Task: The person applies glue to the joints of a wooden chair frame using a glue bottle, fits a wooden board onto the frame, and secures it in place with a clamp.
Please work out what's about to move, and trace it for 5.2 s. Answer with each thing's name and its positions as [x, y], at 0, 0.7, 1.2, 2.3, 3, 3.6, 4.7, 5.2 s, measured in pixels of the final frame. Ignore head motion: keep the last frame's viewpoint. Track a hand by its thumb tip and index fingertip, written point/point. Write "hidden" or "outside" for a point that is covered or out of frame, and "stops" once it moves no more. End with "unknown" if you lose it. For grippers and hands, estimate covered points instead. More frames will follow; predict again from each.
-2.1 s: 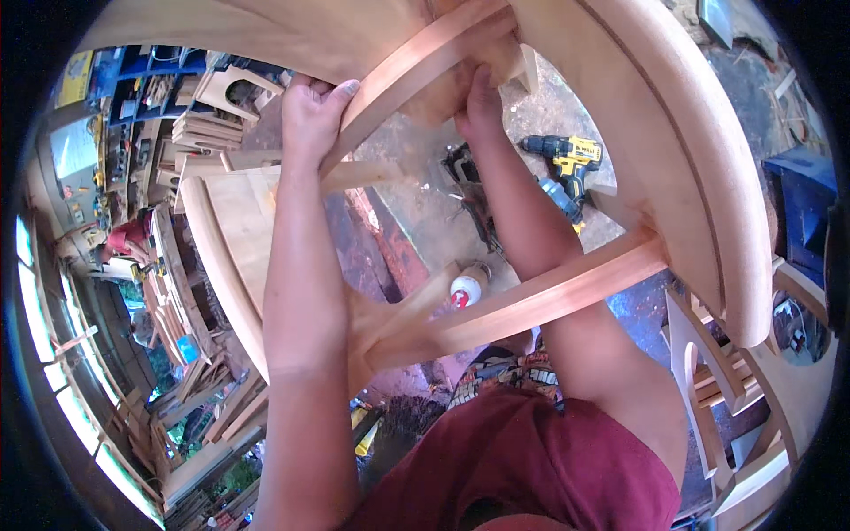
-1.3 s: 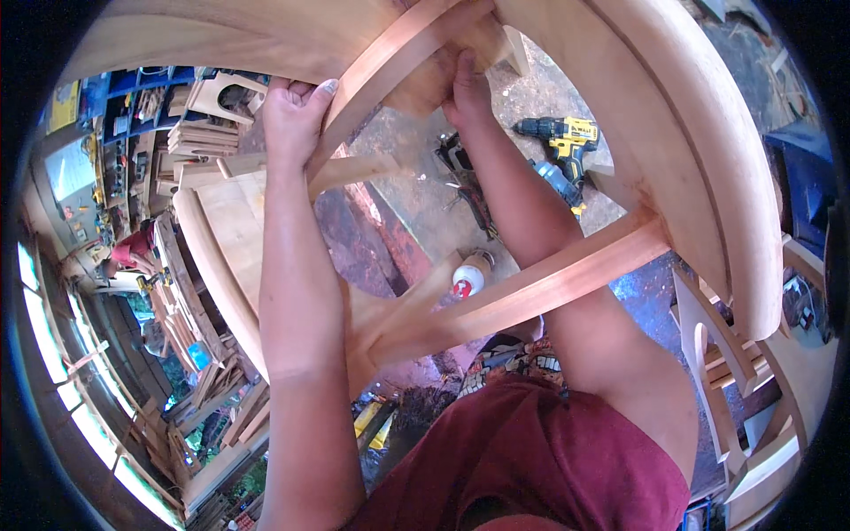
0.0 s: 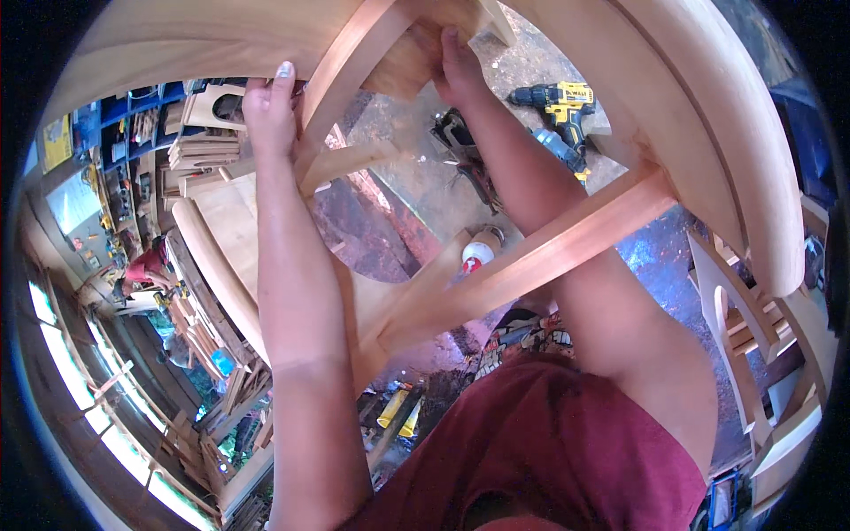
wide wooden board: [259, 33] [253, 20] [269, 2] outside outside outside outside [332, 1]
left hand: [292, 64]/[287, 57] [275, 60]/[279, 48] [279, 60]/[287, 50] [275, 19]/[310, 10] unknown
right hand: [454, 22]/[435, 22] [474, 108]/[481, 97] [443, 25]/[429, 19] [489, 22]/[455, 25] [471, 15]/[437, 17] [480, 18]/[448, 19] stops

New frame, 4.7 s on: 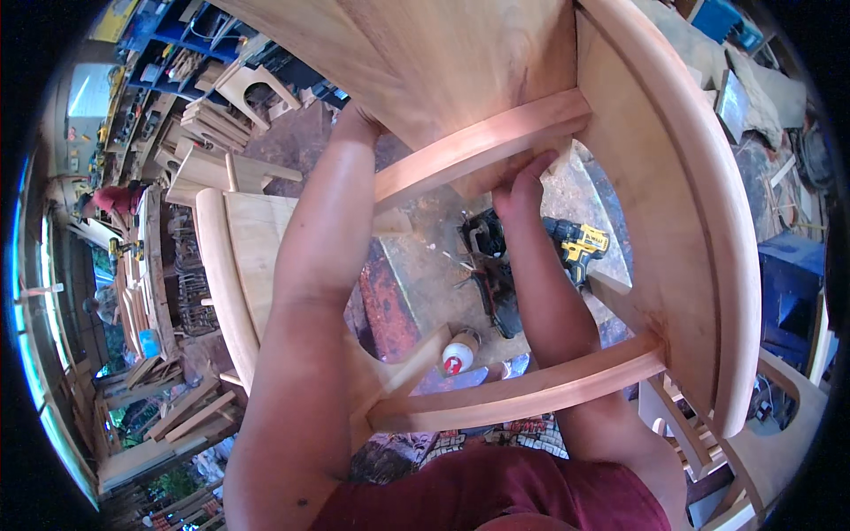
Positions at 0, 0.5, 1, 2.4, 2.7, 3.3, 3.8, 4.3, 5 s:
wide wooden board: [452, 60] [439, 61] [448, 69] [458, 81] [438, 96] [445, 80] [444, 85] [439, 73] [428, 60]
metal locking C-clamp: [483, 279] [483, 279] [483, 279] [483, 279] [483, 279] [485, 261] [491, 275] [440, 219] [438, 187]
right hand: [557, 151]/[523, 134] [556, 152]/[521, 134] [555, 153]/[520, 132] [558, 158]/[527, 146] [525, 269]/[532, 254] [469, 284]/[487, 269] [484, 337]/[460, 311] [420, 261]/[415, 228] [407, 196]/[415, 189]

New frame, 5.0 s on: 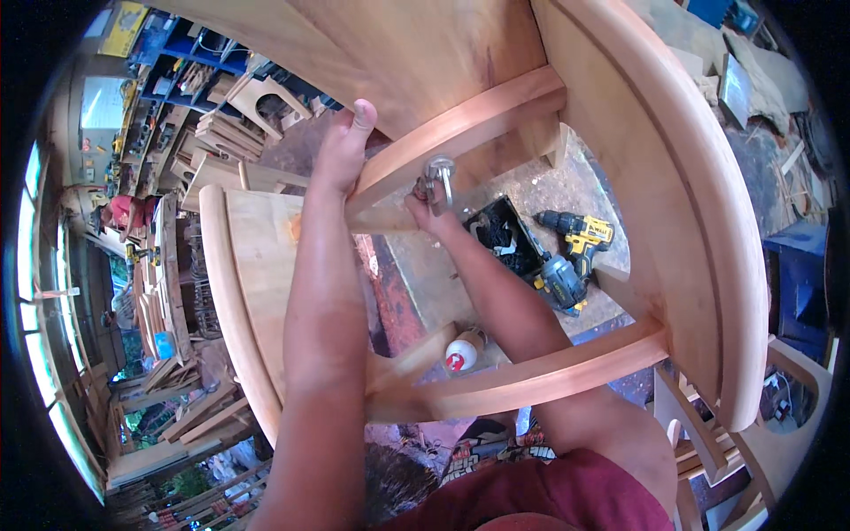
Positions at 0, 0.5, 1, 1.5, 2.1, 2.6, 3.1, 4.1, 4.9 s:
wide wooden board: [405, 60] [390, 57] [405, 51] [407, 55] [404, 53] [386, 44] [334, 16] outside [447, 5]
metal locking C-clamp: [436, 186] [428, 185] [437, 180] [437, 174] [441, 173] [425, 175] [389, 183] [546, 367] [627, 467]
left hand: [365, 96]/[382, 95] [359, 99]/[384, 103] [359, 101]/[383, 106] [354, 97]/[383, 113] [359, 97]/[387, 118] [354, 100]/[375, 109] [328, 102]/[352, 107] [457, 47]/[446, 50] [465, 42]/[455, 48]
right hand: [406, 196]/[414, 188] [402, 183]/[406, 186] [400, 179]/[403, 181] [395, 183]/[400, 178] [408, 177]/[405, 164] [397, 174]/[395, 178] [505, 268]/[507, 267] [535, 398]/[534, 397] [608, 485]/[610, 486]

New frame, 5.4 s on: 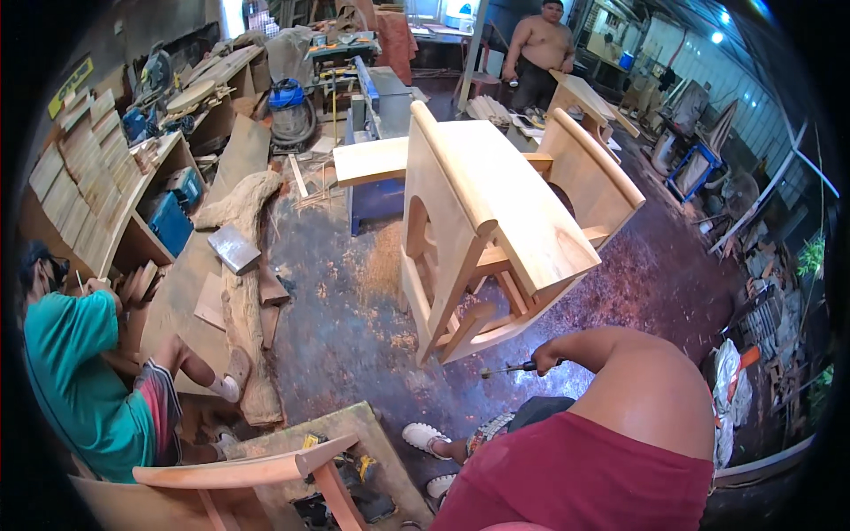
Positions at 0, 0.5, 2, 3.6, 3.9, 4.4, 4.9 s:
wide wooden board: [159, 507] [156, 515] [163, 528] [166, 515] outside outside outside
metal locking C-clamp: [511, 369] [500, 369] [375, 508] hidden [337, 490] [334, 489] [334, 478]
left hand: [181, 513]/[186, 514] [184, 527]/[192, 527] outside outside outside stops
right hand: [543, 372]/[546, 367] [534, 372]/[533, 369] [398, 510]/[390, 515] [374, 496]/[369, 496] [372, 488]/[374, 495] [372, 487]/[378, 489] [374, 481]/[376, 485]

